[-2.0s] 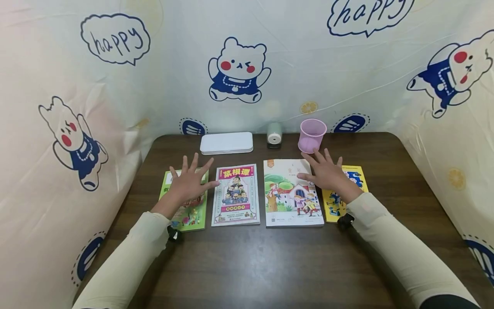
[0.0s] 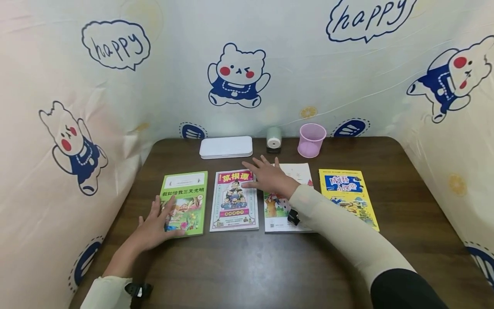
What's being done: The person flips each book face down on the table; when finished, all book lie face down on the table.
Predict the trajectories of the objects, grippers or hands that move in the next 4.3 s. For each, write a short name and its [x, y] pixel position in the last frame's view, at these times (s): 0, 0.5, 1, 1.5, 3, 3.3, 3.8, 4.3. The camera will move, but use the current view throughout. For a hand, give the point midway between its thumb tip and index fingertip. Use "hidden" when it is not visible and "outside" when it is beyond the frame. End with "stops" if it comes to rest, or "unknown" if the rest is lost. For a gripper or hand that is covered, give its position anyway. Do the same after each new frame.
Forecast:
left hand: [171, 213] [162, 219] [158, 218] [159, 220] [157, 214] [155, 212] [155, 208] [156, 207]

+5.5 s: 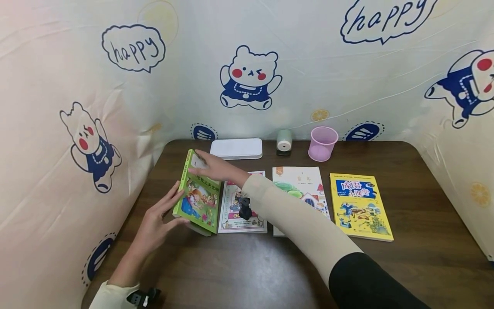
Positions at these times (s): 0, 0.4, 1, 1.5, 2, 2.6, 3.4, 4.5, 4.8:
green book: [199, 193] [201, 193] [186, 194] [195, 193] [198, 194] [195, 197] stops
left hand: [179, 206] [181, 204] [174, 206] [188, 206] [198, 208] [204, 216] [206, 218] unknown
right hand: [185, 159] [184, 158] [180, 158] [190, 158] [201, 162] [207, 172] [209, 177] stops

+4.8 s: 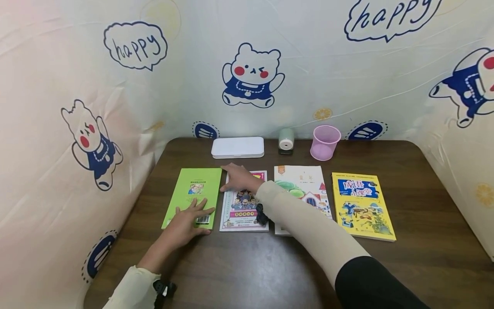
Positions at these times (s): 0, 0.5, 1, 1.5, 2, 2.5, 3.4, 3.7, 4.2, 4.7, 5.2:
right hand: [213, 178] [222, 178] [234, 178] [247, 178] [253, 178] [254, 178] [254, 178] [254, 178] [254, 177] [253, 177] [242, 172]

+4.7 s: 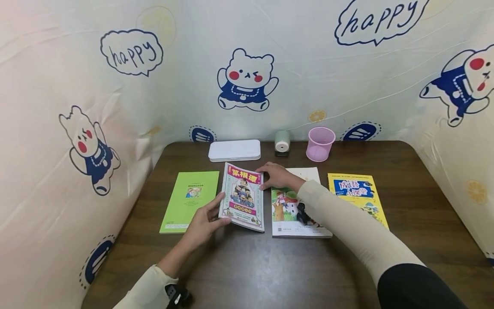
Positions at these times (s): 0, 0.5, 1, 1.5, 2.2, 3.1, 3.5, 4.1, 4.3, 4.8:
pale blue book with pink title: [242, 197] [242, 194] [241, 194] [237, 193] [227, 193] [234, 198] [236, 201] stops
left hand: [221, 205] [220, 204] [222, 205] [223, 205] [225, 206] [244, 216] [248, 219] [254, 223] [254, 224] unknown
right hand: [250, 180] [239, 175] [227, 165] [220, 157] [225, 159] [242, 171] [247, 177] [249, 180] stops

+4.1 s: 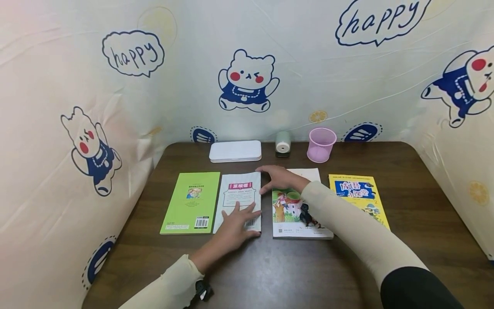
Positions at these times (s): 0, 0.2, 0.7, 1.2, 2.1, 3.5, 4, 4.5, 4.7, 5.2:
right hand: [250, 181] [249, 181] [250, 183] [256, 179] [273, 177] [306, 175] stops

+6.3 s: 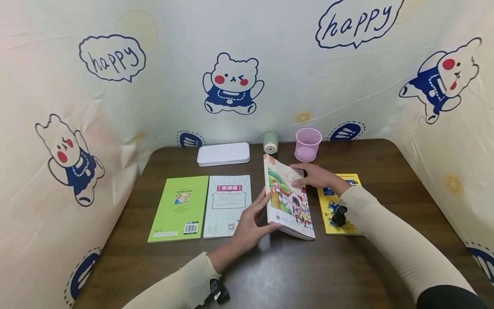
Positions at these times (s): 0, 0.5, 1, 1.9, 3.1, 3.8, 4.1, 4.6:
large white illustrated book: [288, 196] [289, 196] [290, 197] [261, 191] [278, 196] [281, 201] [285, 201] [290, 202]
left hand: [270, 208] [271, 209] [273, 210] [266, 207] [295, 219] [299, 224] [294, 224] [297, 228]
right hand: [284, 174] [274, 168] [267, 160] [260, 150] [283, 162] [289, 168] [294, 170] [299, 173]

